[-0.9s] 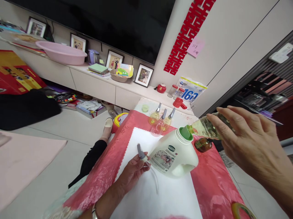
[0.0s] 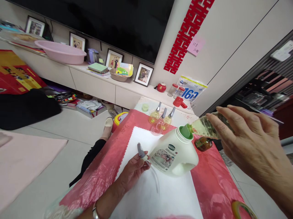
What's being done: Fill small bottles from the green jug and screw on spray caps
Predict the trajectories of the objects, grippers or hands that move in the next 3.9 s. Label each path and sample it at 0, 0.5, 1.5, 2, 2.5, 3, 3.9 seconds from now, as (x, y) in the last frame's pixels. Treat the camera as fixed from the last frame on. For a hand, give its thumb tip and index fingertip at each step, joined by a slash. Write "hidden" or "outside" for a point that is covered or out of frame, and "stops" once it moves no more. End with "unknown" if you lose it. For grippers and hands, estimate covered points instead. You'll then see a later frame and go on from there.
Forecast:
clear yellowish ribbed bottle: (211, 126) (199, 145) (169, 194) (165, 194) (163, 194) (161, 190) (160, 185)
grey pump cap with tube: (143, 153) (140, 151) (144, 158) (148, 163) (146, 162) (140, 157) (138, 156)
left hand: (144, 161)/(147, 153) (142, 157)/(144, 151) (150, 170)/(151, 158) (153, 177)/(155, 164) (149, 178)/(154, 167) (146, 170)/(149, 160) (145, 169)/(147, 159)

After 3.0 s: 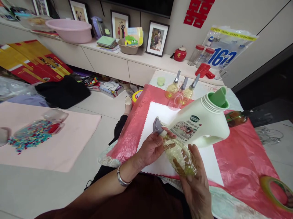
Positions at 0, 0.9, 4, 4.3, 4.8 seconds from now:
clear yellowish ribbed bottle: (180, 156) (180, 152) (201, 97) stops
grey pump cap with tube: (158, 128) (156, 127) (214, 87) stops
dark green round bottle: (235, 119) (235, 119) hidden (236, 115) (258, 139)
black pump cap with tube: (248, 114) (248, 114) hidden (247, 114) (290, 134)
left hand: (165, 138)/(167, 130) (164, 137)/(165, 129) (162, 127)/(165, 124) stops

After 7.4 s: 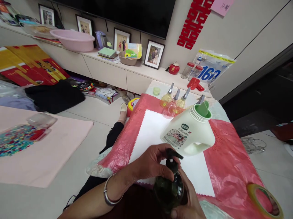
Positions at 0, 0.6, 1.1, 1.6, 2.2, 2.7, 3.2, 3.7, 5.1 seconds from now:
dark green round bottle: (169, 189) (208, 164) (246, 139) (239, 121) (233, 113) (233, 111) (232, 110) (232, 108) (232, 105)
black pump cap with tube: (172, 158) (152, 130) (153, 134) stops
left hand: (178, 184)/(178, 162) (154, 131)/(154, 129) (155, 135)/(155, 133) stops

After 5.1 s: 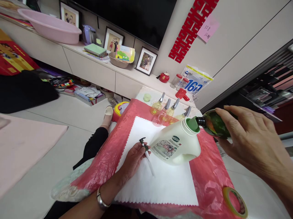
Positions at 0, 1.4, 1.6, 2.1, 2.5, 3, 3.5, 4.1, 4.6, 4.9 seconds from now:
dark green round bottle: (217, 123) (218, 121) (218, 120) (218, 118) (219, 118) (219, 117) (220, 116) stops
right hand: (223, 128)/(216, 112) (224, 124)/(217, 110) (224, 124)/(215, 109) (224, 122)/(213, 110) (227, 121)/(214, 110) (227, 119)/(212, 110) (230, 120)/(211, 110) (230, 118)/(208, 110) stops

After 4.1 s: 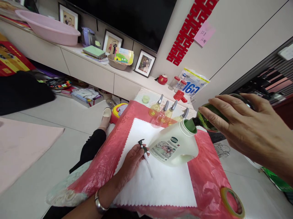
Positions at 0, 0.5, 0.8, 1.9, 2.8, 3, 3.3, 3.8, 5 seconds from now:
dark green round bottle: (216, 116) (217, 116) (217, 116) (210, 173) (163, 185) (161, 187) (160, 188) (160, 191) (157, 194)
black pump cap with tube: (142, 145) (143, 146) (143, 146) (141, 145) (145, 157) (144, 158) (148, 162) (152, 165) (151, 164)
left hand: (145, 148)/(145, 146) (145, 148)/(145, 146) (145, 148)/(145, 146) (143, 148)/(143, 144) (148, 162)/(147, 153) (147, 163)/(147, 154) (151, 168)/(150, 158) (154, 174)/(156, 163) (158, 180)/(155, 165)
right hand: (225, 119)/(204, 111) (225, 119)/(204, 111) (225, 120)/(204, 112) (199, 188)/(201, 157) (161, 193)/(167, 167) (158, 195)/(167, 168) (156, 195)/(167, 170) (155, 197)/(167, 171) (154, 206)/(163, 172)

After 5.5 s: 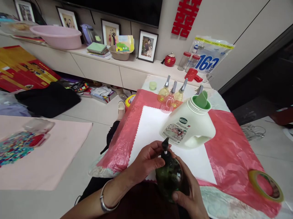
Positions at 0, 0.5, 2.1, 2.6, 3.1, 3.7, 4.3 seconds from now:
dark green round bottle: (169, 176) (168, 175) (154, 99) stops
black pump cap with tube: (166, 148) (167, 149) (157, 87) (160, 88) stops
left hand: (168, 163)/(170, 148) (172, 168)/(169, 148) (158, 98)/(157, 89) (158, 102)/(156, 88) (151, 115)/(148, 101) (150, 147)/(150, 136) (150, 149)/(151, 136)

